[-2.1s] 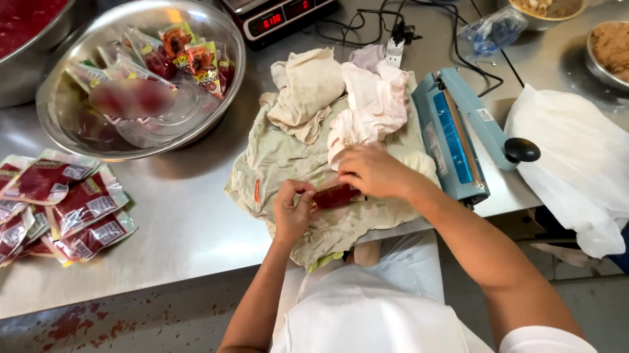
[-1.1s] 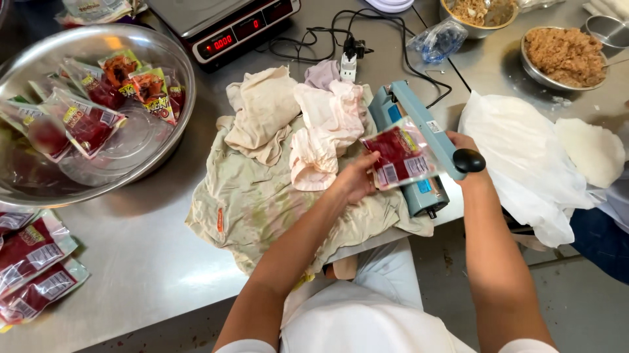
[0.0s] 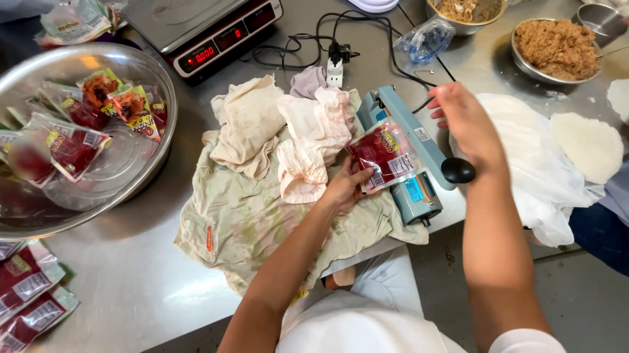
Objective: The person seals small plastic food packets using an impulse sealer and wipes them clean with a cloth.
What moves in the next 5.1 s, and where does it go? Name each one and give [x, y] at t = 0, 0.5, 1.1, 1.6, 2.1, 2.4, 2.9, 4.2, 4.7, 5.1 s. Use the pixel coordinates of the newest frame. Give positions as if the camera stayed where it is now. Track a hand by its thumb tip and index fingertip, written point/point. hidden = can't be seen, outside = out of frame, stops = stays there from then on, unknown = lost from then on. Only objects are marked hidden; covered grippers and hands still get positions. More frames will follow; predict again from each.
red food packet: [383, 157] [381, 154] [382, 154] [381, 155] [381, 154] [383, 154] [382, 155] [258, 231] [229, 250] [252, 242]
pale pink wiping cloth: [313, 141] [313, 141] [313, 141] [313, 141] [313, 141] [313, 141] [313, 141] [313, 133] [277, 199] [277, 190]
left hand: [372, 172]/[363, 154] [372, 171]/[364, 154] [365, 165]/[363, 154] [365, 165]/[363, 153] [366, 164]/[364, 154] [366, 164]/[364, 155] [366, 161]/[365, 153] [285, 233]/[274, 205] [260, 176]/[271, 159] [239, 240]/[227, 238]
right hand: [444, 88]/[432, 96] [433, 183]/[434, 169] [433, 183]/[433, 173] [435, 182]/[432, 170] [436, 183]/[437, 177] [436, 183]/[437, 181] [436, 181]/[438, 180] [305, 153]/[317, 134] [262, 212]/[255, 176] [259, 196]/[272, 158]

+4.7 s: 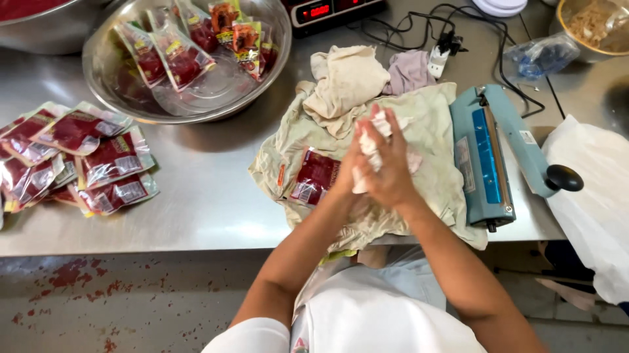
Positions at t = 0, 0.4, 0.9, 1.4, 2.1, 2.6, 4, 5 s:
pale pink wiping cloth: [375, 147] [373, 142] [359, 148] [392, 174] [356, 145] [406, 151] [425, 173] [407, 167]
left hand: [361, 124]/[369, 115] [306, 182]/[295, 178] [292, 198]/[286, 199] [293, 198]/[288, 199] [287, 197]/[285, 201] [288, 196]/[285, 198] [338, 207]/[338, 205] [340, 223]/[334, 217]
right hand: [356, 156]/[365, 119] [349, 144]/[376, 112] [310, 164]/[308, 160] [360, 196]/[350, 183] [320, 163]/[312, 157] [378, 174]/[366, 161] [388, 197]/[385, 184] [368, 199]/[358, 190]

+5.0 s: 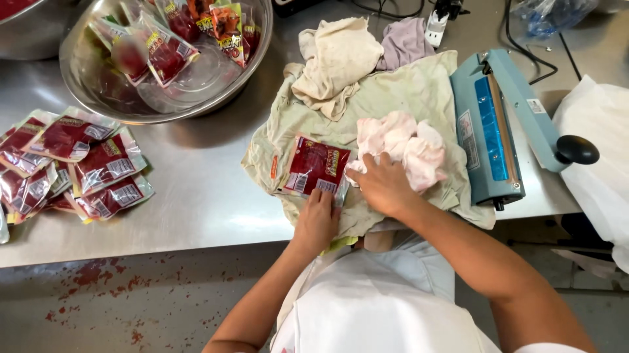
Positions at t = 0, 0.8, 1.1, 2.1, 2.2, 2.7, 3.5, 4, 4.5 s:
red food packet: [317, 170] [318, 168] [313, 167] [324, 170] [323, 169] [323, 171] [250, 199] [247, 216] outside
pale pink wiping cloth: [401, 147] [409, 143] [386, 157] [414, 145] [413, 144] [414, 144] [410, 149] [406, 146] [404, 146]
left hand: [337, 211]/[331, 205] [335, 207]/[333, 212] [335, 207]/[334, 209] [337, 173]/[333, 146] [336, 173]/[332, 146] [306, 159]/[292, 158] [170, 144]/[165, 151] [223, 196]/[222, 203] outside
right hand: [364, 184]/[352, 176] [368, 170]/[367, 163] [361, 202]/[341, 194] [386, 160]/[384, 138] [383, 162]/[380, 141] [380, 163]/[378, 143] stops

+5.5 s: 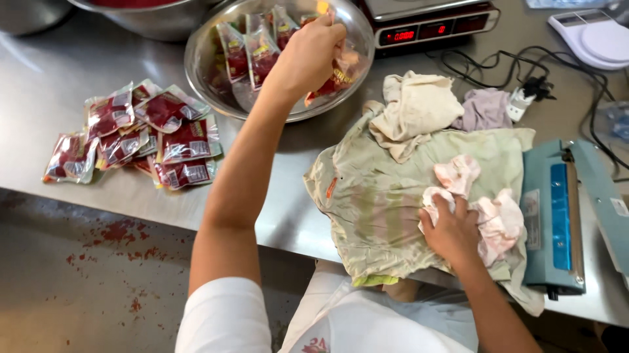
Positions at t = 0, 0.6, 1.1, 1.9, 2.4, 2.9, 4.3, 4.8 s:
red food packet: [332, 76] [405, 216] [401, 206] [401, 207] [397, 205] stops
left hand: [314, 56]/[329, 52] [408, 213]/[416, 191] [370, 182]/[375, 184] [374, 188]/[379, 188] [380, 191]/[385, 192] [380, 195]/[377, 196] stops
right hand: [422, 214]/[432, 198] [412, 210]/[413, 208] [434, 212]/[433, 220] [438, 206]/[438, 204] [426, 206]/[429, 204] [421, 206]/[428, 187] [419, 171]/[422, 173] [421, 172]/[423, 174]

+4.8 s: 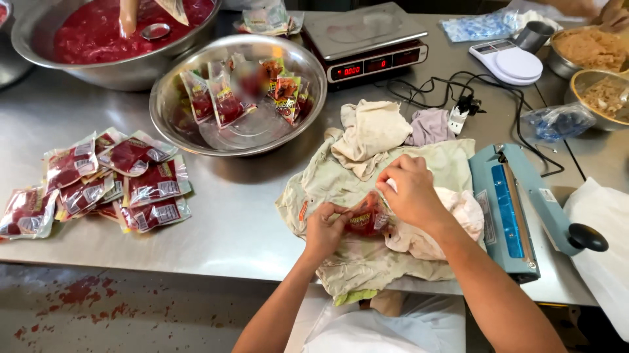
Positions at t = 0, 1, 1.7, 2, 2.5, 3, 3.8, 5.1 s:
red food packet: [366, 217] [365, 216] [370, 220] [368, 221] [367, 223] [365, 221] [351, 232] [365, 223]
pale pink wiping cloth: [437, 216] [438, 217] [437, 213] [437, 213] [437, 213] [447, 219] [391, 223] [443, 181]
left hand: [351, 214]/[347, 213] [350, 214]/[347, 213] [340, 205]/[344, 211] [339, 207]/[341, 212] [333, 213]/[337, 217] [339, 208]/[340, 212] [339, 216]/[339, 227] [340, 216]/[341, 218]
right hand: [380, 186]/[383, 188] [385, 201]/[381, 200] [402, 218]/[399, 223] [401, 217]/[397, 223] [411, 209]/[405, 197] [451, 219]/[459, 215] [360, 231]/[348, 213] [428, 182]/[434, 157]

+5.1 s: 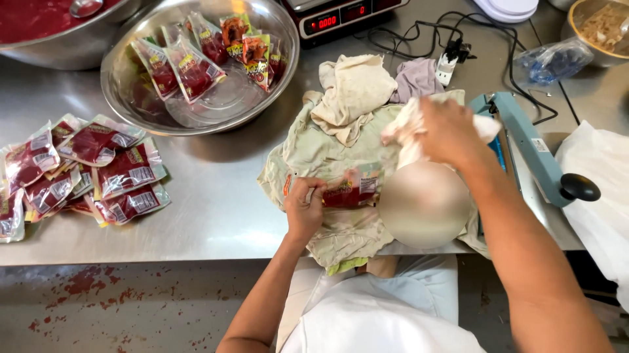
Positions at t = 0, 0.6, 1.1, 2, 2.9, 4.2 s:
red food packet: [350, 189] [360, 192] [494, 239] [478, 156] [472, 158] [472, 159]
pale pink wiping cloth: [430, 137] [406, 137] stops
blue impulse sealer: [521, 152] [521, 152] [521, 152] [521, 152] [504, 153] [504, 155]
left hand: [324, 185]/[324, 187] [313, 183]/[315, 163] [447, 233]/[466, 225] [458, 175]/[444, 148] [463, 151]/[459, 150] [456, 157]/[453, 150]
right hand: [414, 140]/[420, 111] [380, 184]/[386, 190] [538, 238]/[531, 252] [604, 122]/[579, 130] [531, 195]/[530, 182] [533, 199]/[530, 186]

